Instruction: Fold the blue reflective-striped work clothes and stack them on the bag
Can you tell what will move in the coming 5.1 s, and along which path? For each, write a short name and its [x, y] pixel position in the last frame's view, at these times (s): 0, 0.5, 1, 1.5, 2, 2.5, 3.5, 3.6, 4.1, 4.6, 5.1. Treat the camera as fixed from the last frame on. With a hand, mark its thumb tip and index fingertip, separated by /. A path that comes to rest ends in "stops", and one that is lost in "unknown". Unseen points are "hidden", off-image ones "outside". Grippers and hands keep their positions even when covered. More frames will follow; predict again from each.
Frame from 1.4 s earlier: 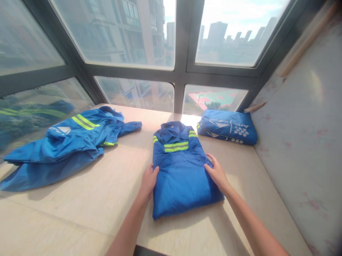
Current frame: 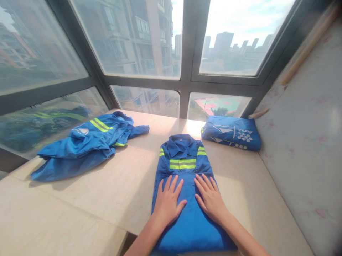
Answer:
blue work jacket with reflective stripes and white lettering: [187, 193] [187, 194] [187, 192] [187, 196] [189, 194] [188, 194] [191, 203] [192, 204] [189, 169] [186, 162] [188, 163]
left hand: [184, 200]/[184, 180] [179, 194]/[179, 179] [172, 178]/[174, 170] [155, 192]/[166, 188] [167, 190]/[179, 186] [165, 191]/[178, 184] [191, 189]/[199, 186] [191, 191]/[200, 187] [154, 156]/[166, 158] [162, 160]/[164, 161] [163, 164]/[163, 167]
right hand: [197, 195]/[193, 179] [198, 195]/[194, 180] [198, 195]/[193, 181] [224, 201]/[212, 196] [216, 204]/[202, 202] outside/[182, 238] unknown

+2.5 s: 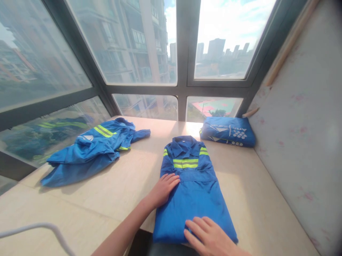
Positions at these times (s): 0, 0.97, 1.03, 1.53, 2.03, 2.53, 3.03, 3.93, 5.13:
blue work jacket with reflective stripes and white lettering: [191, 189] [193, 198] [194, 197] [191, 167] [188, 162] [190, 163] [191, 160] [189, 163] [190, 169]
left hand: [169, 188]/[181, 182] [193, 185]/[200, 182] [193, 187]/[201, 183] [157, 156]/[168, 158] [165, 160]/[167, 161] [166, 163]/[166, 167] [172, 163]/[171, 163] [170, 162]/[171, 165] [183, 161]/[180, 152]

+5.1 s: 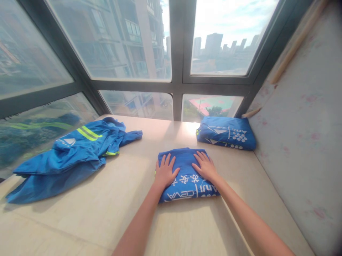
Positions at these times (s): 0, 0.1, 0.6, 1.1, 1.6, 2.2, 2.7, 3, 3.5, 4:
blue work jacket with reflective stripes and white lettering: [186, 175] [187, 175] [193, 200] [193, 204] [201, 198] [228, 122] [229, 129] stops
left hand: [178, 168]/[175, 158] [178, 169]/[175, 158] [174, 182]/[173, 172] [161, 204]/[159, 204] [175, 193]/[173, 187] [206, 119]/[205, 123] [194, 167]/[198, 165] [192, 170]/[198, 168] [163, 173]/[167, 173] [164, 175]/[169, 174]
right hand: [193, 164]/[194, 155] [193, 164]/[194, 156] [210, 185]/[209, 172] [229, 211]/[226, 207] [237, 203]/[235, 198] [257, 128]/[259, 127] [234, 173]/[233, 166] [232, 173]/[230, 168] [200, 153]/[201, 149] [194, 146]/[196, 142]

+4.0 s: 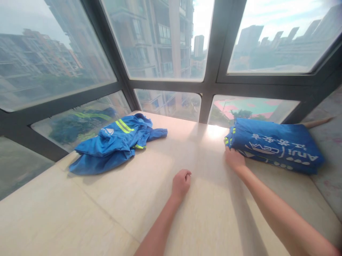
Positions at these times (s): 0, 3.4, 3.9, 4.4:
blue work jacket with reflective stripes and flap pockets: [114, 142] [179, 190] [194, 190] [197, 187]
right hand: [222, 152]/[225, 148] [223, 198]/[209, 194] [254, 171]/[247, 156] [213, 165]/[211, 149]

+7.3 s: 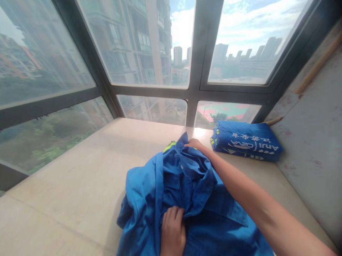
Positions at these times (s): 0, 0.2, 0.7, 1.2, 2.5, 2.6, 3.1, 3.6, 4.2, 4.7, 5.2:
blue work jacket with reflective stripes and flap pockets: [184, 203] [188, 196] [192, 201] [192, 200] [184, 184] [184, 183] [187, 187] [191, 187] [191, 184] [192, 184] [190, 181]
left hand: [178, 221]/[187, 212] [177, 221]/[186, 212] [181, 215]/[185, 211] [180, 213]/[184, 210] [180, 192]/[180, 187] [179, 196]/[180, 191] [185, 209]/[184, 202] [180, 232]/[180, 220] [189, 233]/[192, 228] [196, 235]/[198, 229] [169, 210]/[172, 211]

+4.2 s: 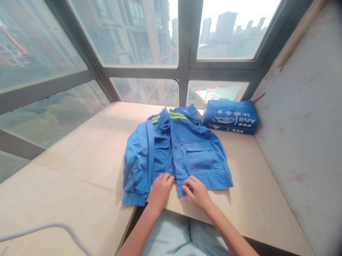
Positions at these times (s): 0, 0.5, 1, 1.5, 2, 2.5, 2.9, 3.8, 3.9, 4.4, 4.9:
left hand: [171, 182]/[174, 180] [176, 183]/[179, 180] [157, 168]/[159, 170] [143, 167]/[146, 168] [171, 186]/[175, 178] [150, 180]/[154, 177] [117, 157]/[117, 155] [128, 156]/[130, 151] [143, 173]/[148, 168] [171, 189]/[172, 179] [166, 189]/[172, 184]
right hand: [185, 188]/[184, 188] [189, 175]/[187, 178] [203, 169]/[200, 170] [207, 169]/[204, 170] [181, 183]/[180, 180] [190, 186]/[184, 183] [191, 184]/[185, 182] [150, 215]/[148, 195] [154, 216]/[150, 202] [185, 193]/[179, 190] [212, 169]/[208, 167]

